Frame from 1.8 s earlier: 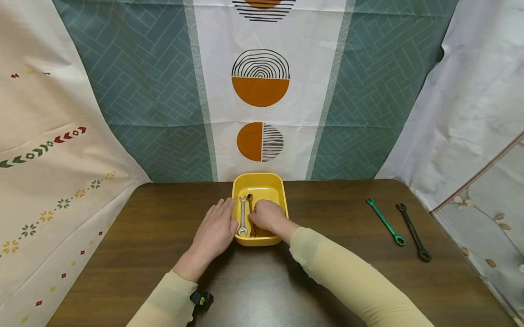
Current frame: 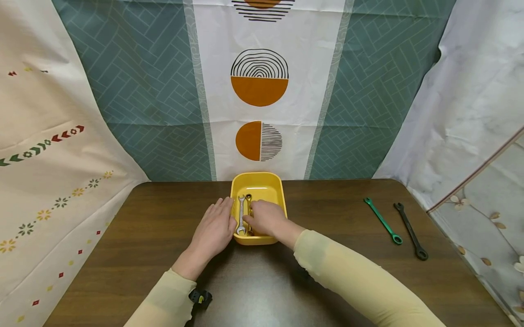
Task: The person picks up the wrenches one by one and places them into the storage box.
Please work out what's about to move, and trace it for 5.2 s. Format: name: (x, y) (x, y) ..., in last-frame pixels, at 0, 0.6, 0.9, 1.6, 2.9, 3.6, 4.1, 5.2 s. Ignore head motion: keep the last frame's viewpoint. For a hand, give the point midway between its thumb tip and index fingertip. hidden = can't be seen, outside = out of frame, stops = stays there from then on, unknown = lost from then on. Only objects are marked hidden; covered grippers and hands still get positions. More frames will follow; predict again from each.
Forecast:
right hand: (245, 216) (244, 206) (246, 203) (254, 200) (291, 196) (301, 195) (310, 195) (331, 196)

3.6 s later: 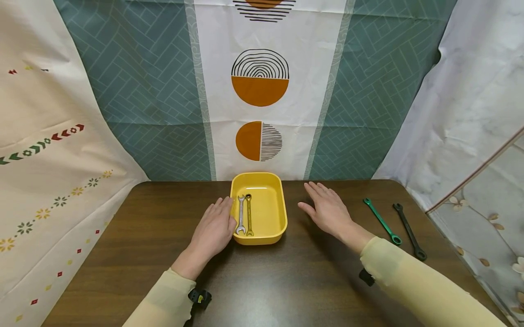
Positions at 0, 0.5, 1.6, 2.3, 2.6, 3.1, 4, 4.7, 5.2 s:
right hand: (301, 195) (310, 195) (331, 196) (349, 198) (355, 200) (363, 201) (375, 210) (379, 217) (381, 221)

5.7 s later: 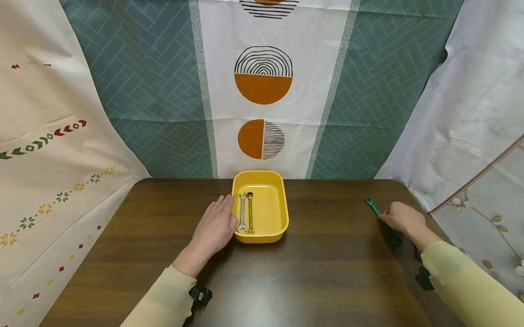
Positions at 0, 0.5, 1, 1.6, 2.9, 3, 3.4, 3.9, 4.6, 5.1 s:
green wrench: (383, 221) (382, 221) (382, 222) (381, 221) (375, 220) (374, 220) (370, 218) (368, 217) (360, 215) (353, 214)
right hand: (383, 221) (385, 221) (383, 221) (382, 221) (374, 219) (374, 219) (368, 218) (366, 216) (358, 214) (349, 213)

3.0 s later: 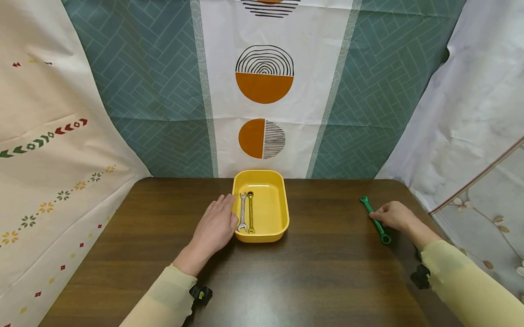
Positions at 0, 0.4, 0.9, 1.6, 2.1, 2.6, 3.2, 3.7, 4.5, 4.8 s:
green wrench: (375, 220) (371, 218) (369, 216) (361, 214) (353, 213) (346, 211) (338, 209) (335, 210) (329, 210) (326, 209)
right hand: (374, 219) (369, 218) (367, 216) (358, 214) (350, 213) (343, 210) (335, 208) (331, 209) (324, 209) (321, 208)

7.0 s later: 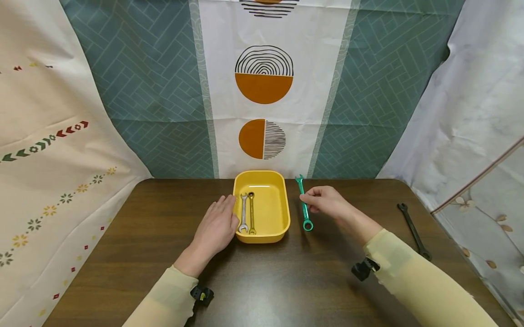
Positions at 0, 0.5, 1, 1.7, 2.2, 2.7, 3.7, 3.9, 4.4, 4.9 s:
green wrench: (304, 203) (298, 201) (294, 200) (289, 199) (285, 199) (280, 200) (272, 200) (270, 200) (267, 199) (263, 198)
right hand: (301, 201) (294, 199) (291, 198) (285, 197) (282, 197) (277, 197) (269, 197) (267, 197) (264, 196) (261, 196)

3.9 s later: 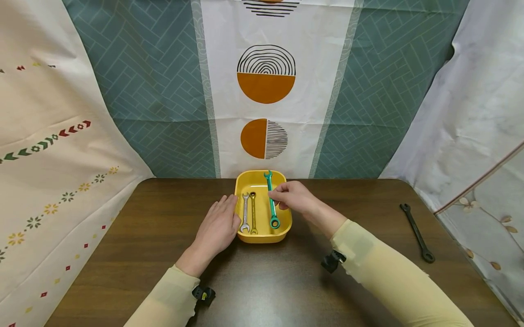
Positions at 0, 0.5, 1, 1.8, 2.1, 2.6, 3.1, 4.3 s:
green wrench: (272, 200) (268, 199) (265, 198) (258, 199) (257, 200) (253, 202) (251, 206) (249, 209)
right hand: (269, 198) (266, 196) (263, 196) (255, 198) (253, 198) (249, 200) (248, 204) (246, 208)

